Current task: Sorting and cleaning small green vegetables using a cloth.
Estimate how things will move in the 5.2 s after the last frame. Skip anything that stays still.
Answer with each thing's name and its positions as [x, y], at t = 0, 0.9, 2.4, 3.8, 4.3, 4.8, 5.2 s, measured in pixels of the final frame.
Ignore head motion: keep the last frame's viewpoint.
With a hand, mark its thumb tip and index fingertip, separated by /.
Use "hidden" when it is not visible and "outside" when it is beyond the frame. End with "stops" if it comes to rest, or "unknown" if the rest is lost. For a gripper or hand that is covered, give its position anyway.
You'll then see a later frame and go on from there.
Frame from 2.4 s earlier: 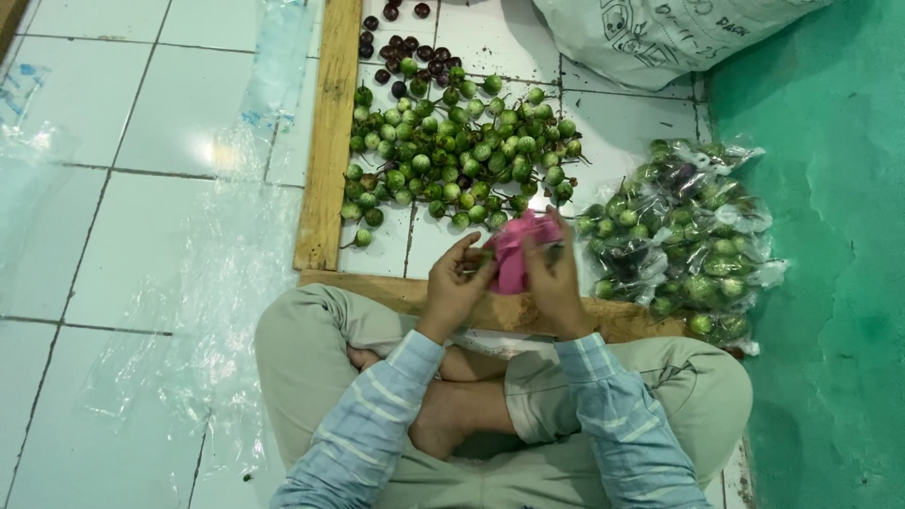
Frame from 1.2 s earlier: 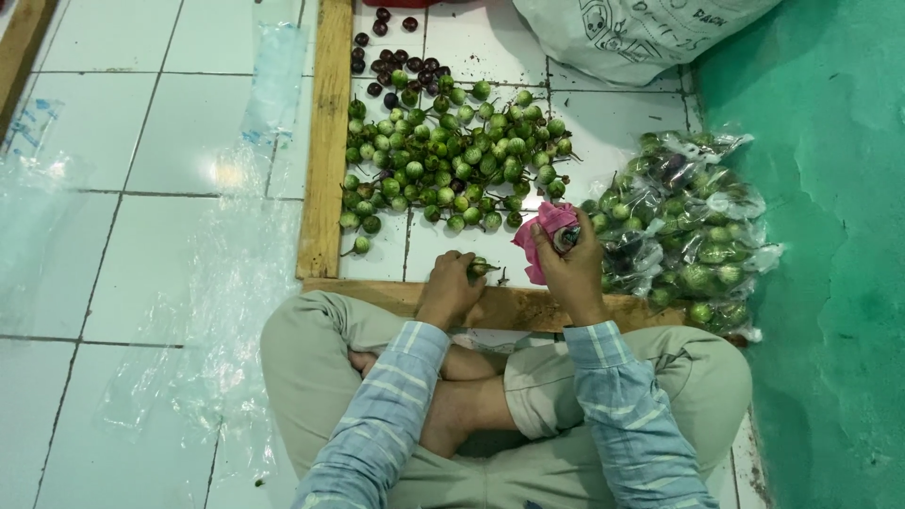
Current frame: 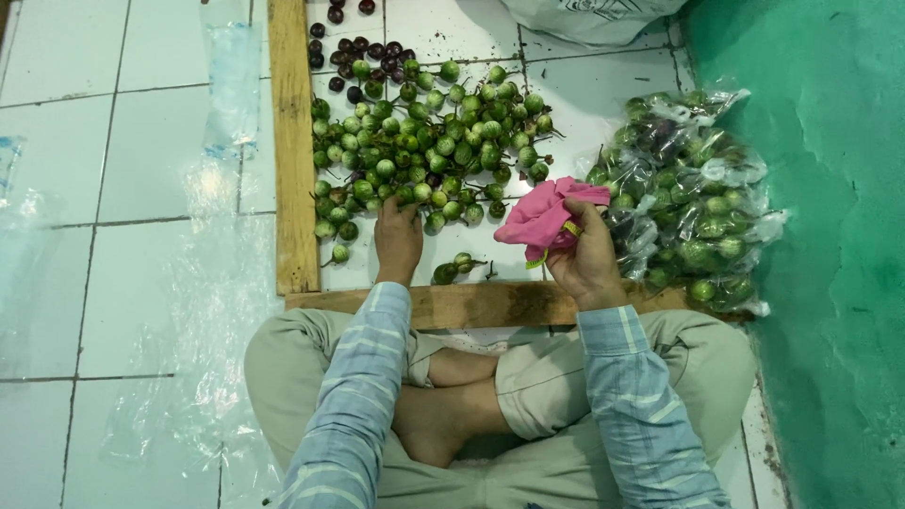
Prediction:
pink cloth: [544, 215] [460, 254] [478, 256] [476, 257] [453, 270] [445, 271] [466, 259]
small round green eggplant: [404, 199] hidden [448, 272] [443, 264] stops
left hand: [415, 218]/[414, 208] [461, 259]/[465, 254] [468, 281]/[443, 240] [437, 266]/[447, 244] [446, 272]/[447, 252] [437, 265]/[438, 250] [435, 256]/[442, 248]
right hand: [569, 206]/[564, 206] [452, 263]/[475, 257] [477, 244]/[467, 245] [480, 241]/[474, 236] [450, 266]/[452, 265] [448, 264]/[443, 237] [468, 246]/[464, 233]

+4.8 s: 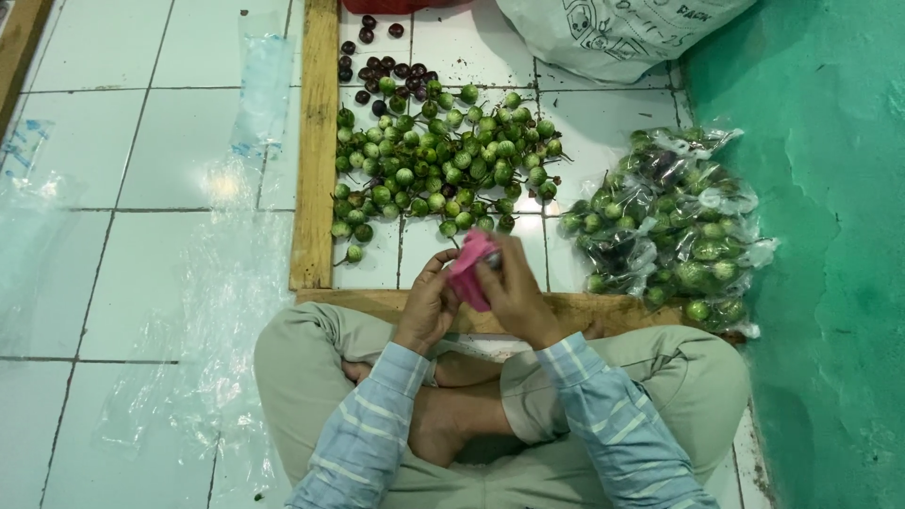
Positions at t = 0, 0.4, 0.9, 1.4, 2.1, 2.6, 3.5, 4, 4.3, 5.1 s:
pink cloth: [471, 267] [490, 259] [467, 281] [490, 269] [493, 255] [496, 257] [524, 251] [540, 256] [512, 300] [513, 314]
small round green eggplant: [463, 264] [463, 263] [462, 266] [461, 268] hidden hidden [438, 273] stops
left hand: [455, 267]/[456, 254] [456, 257]/[462, 251] [454, 260]/[453, 264] [451, 257]/[458, 258] [484, 275]/[477, 251] [483, 280]/[474, 250] [434, 283]/[438, 266] [431, 287]/[434, 265] [431, 285]/[429, 265] [276, 381]/[239, 370]
right hand: [476, 260]/[471, 236] [493, 246]/[489, 235] [471, 279]/[460, 253] [497, 257]/[487, 245] [486, 266]/[499, 217] [488, 259]/[487, 239] [529, 241]/[536, 230] [534, 261]/[554, 243] [518, 301]/[541, 290] [253, 393]/[246, 382]

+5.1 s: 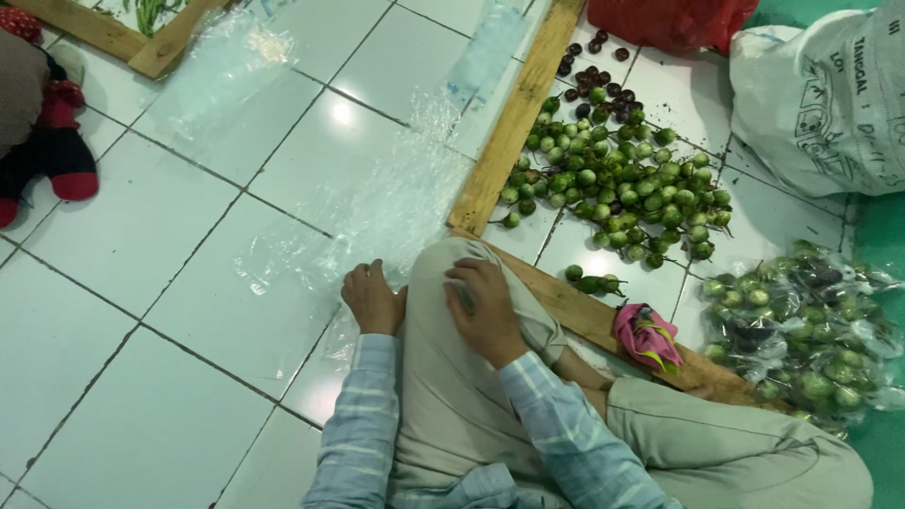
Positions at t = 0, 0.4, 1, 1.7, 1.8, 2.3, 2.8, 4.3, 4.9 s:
clear plastic bag: [353, 283] [356, 270] [525, 264] [742, 226] [752, 217] [690, 237] [666, 234] [624, 216] [651, 241]
small dark green eggplant: [590, 284] [590, 284] [590, 284] [590, 284] [590, 284] hidden hidden [645, 248] [659, 253]
small round green eggplant: [609, 284] [609, 284] [609, 284] [609, 284] [609, 284] hidden hidden [655, 252] [654, 264]
left hand: [404, 289]/[379, 265] [384, 277]/[385, 271] [461, 266]/[476, 257] [704, 253]/[704, 238] [709, 246]/[712, 231] [643, 245]/[646, 241] [653, 262]/[655, 254] [607, 213]/[609, 206] [640, 247]/[644, 242]
right hand: [447, 284]/[446, 272] [431, 299]/[427, 294] [592, 258]/[554, 261] [683, 252]/[672, 250] [690, 246]/[679, 244] [674, 257]/[671, 251] [661, 259]/[671, 248] [638, 252]/[637, 243] [646, 245]/[650, 259]

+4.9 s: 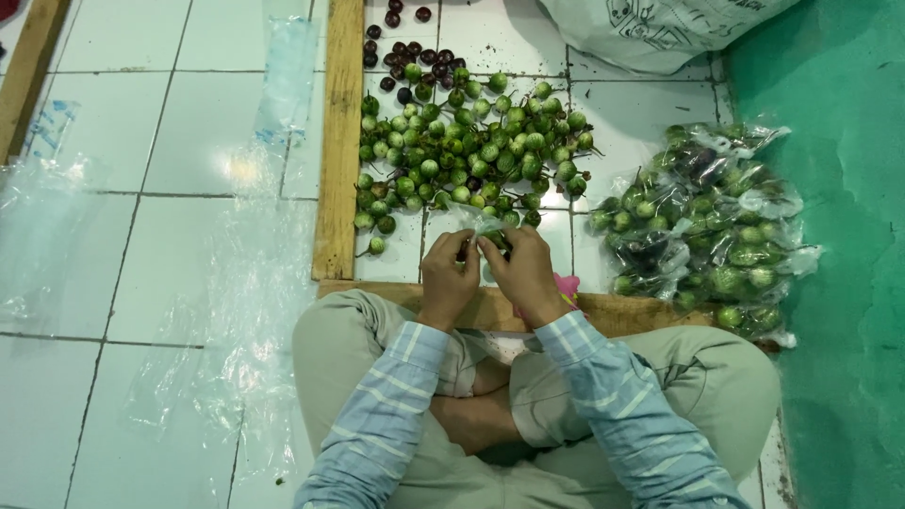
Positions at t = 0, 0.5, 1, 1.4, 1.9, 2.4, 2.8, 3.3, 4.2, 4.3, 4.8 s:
clear plastic bag: [478, 230] [465, 239] [458, 236] [459, 236] [471, 251] [472, 248] [468, 249] [464, 254] [469, 251] [468, 254] [467, 259]
small dark green eggplant: [491, 240] [460, 250] hidden hidden hidden hidden hidden hidden hidden hidden hidden
small round green eggplant: [489, 254] [492, 265] [490, 263] [486, 223] hidden hidden hidden hidden hidden hidden hidden
small round green eggplant: [462, 273] [462, 273] [462, 273] [462, 273] [462, 273] [462, 273] [502, 253] [466, 238] [466, 240] [467, 245] [463, 269]
left hand: [471, 241]/[474, 234] [441, 232]/[445, 226] [434, 231]/[437, 228] [443, 229]/[445, 229] [462, 236]/[466, 236] [445, 231]/[450, 233] [443, 231]/[448, 233] [448, 232]/[453, 234] [474, 246]/[464, 233] [473, 250]/[462, 234] [464, 253]/[461, 254]
right hand: [476, 236]/[493, 244] [487, 234]/[481, 228] [501, 271]/[492, 252] [483, 232]/[481, 209] [471, 239]/[484, 241] [515, 213]/[504, 220] [500, 261]/[501, 241] [467, 242]/[471, 226] [480, 256]/[481, 235] [483, 254]/[478, 232] [480, 242]/[481, 227]

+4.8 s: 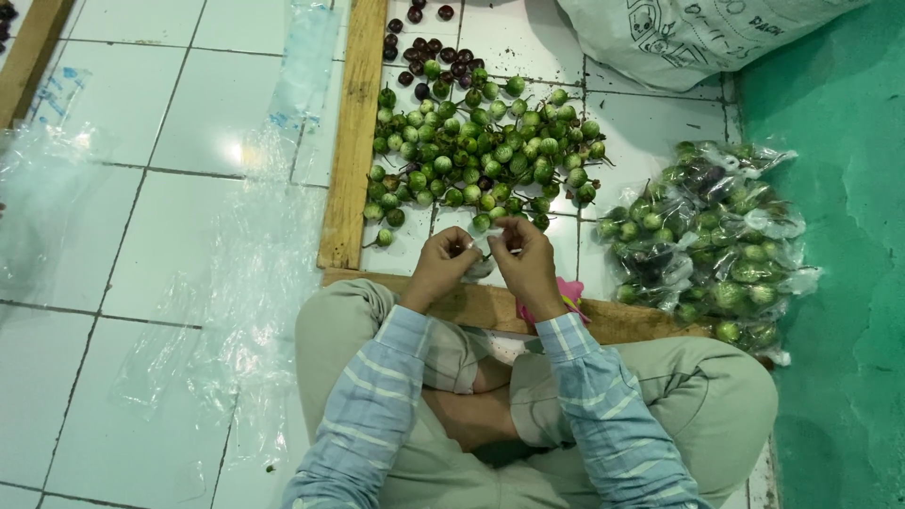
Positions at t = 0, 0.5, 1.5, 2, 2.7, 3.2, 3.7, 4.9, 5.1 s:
clear plastic bag: [479, 256] [477, 250] [480, 255] [484, 256] [490, 260] [491, 262] [493, 268] [480, 317] [485, 307]
left hand: [477, 250]/[473, 251] [454, 232]/[449, 236] [454, 236]/[448, 234] [475, 244]/[467, 245] [470, 236]/[464, 241] [463, 239]/[456, 241] [467, 239]/[460, 242] [492, 298]/[491, 303] [483, 304]/[479, 301]
right hand: [495, 239]/[497, 225] [490, 244]/[487, 227] [489, 253]/[487, 245] [499, 259]/[490, 246] [509, 246]/[502, 226] [508, 244]/[504, 217] [507, 251]/[501, 214] [522, 306]/[513, 304] [506, 300]/[507, 315]

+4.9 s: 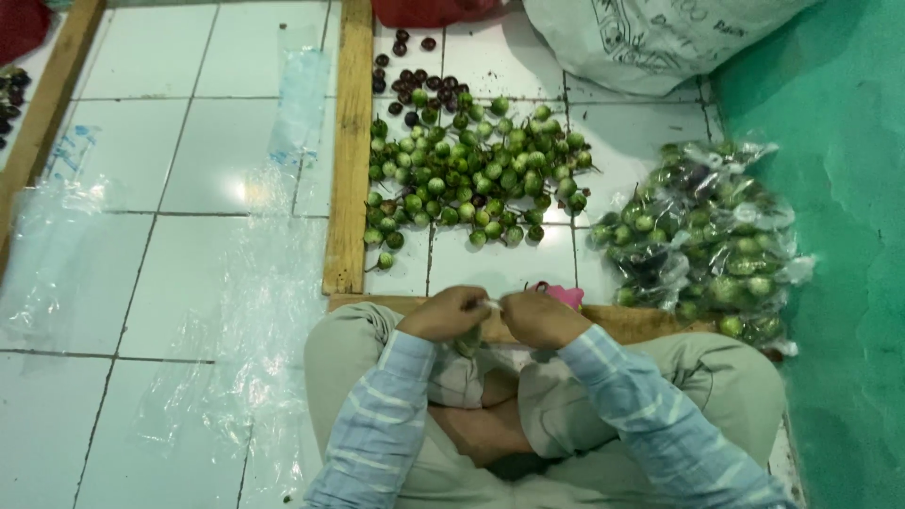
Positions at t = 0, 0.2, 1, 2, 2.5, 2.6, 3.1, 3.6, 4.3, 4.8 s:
pink cloth: [561, 297] [561, 297] [561, 297] [561, 297] [561, 297] [561, 297] [561, 297] [561, 297] [561, 297] [514, 299]
clear plastic bag: [475, 329] [478, 318] [498, 284] [515, 286] [644, 248] [674, 247] [721, 252] stops
left hand: [485, 310]/[486, 315] [477, 316]/[473, 314] [493, 281]/[500, 268] [521, 263]/[516, 269] [571, 275]/[572, 264] [558, 279]/[562, 271] [543, 277]/[545, 268] [486, 294]/[479, 284] [480, 292]/[473, 279] [507, 252]/[512, 227]
right hand: [515, 315]/[508, 315] [500, 311]/[502, 325] [497, 280]/[488, 266] [530, 276]/[533, 266] [665, 219]/[668, 225] [707, 215]/[711, 213] [720, 234]/[729, 236] [568, 280]/[584, 264] [513, 281]/[533, 259] [527, 306]/[532, 292]

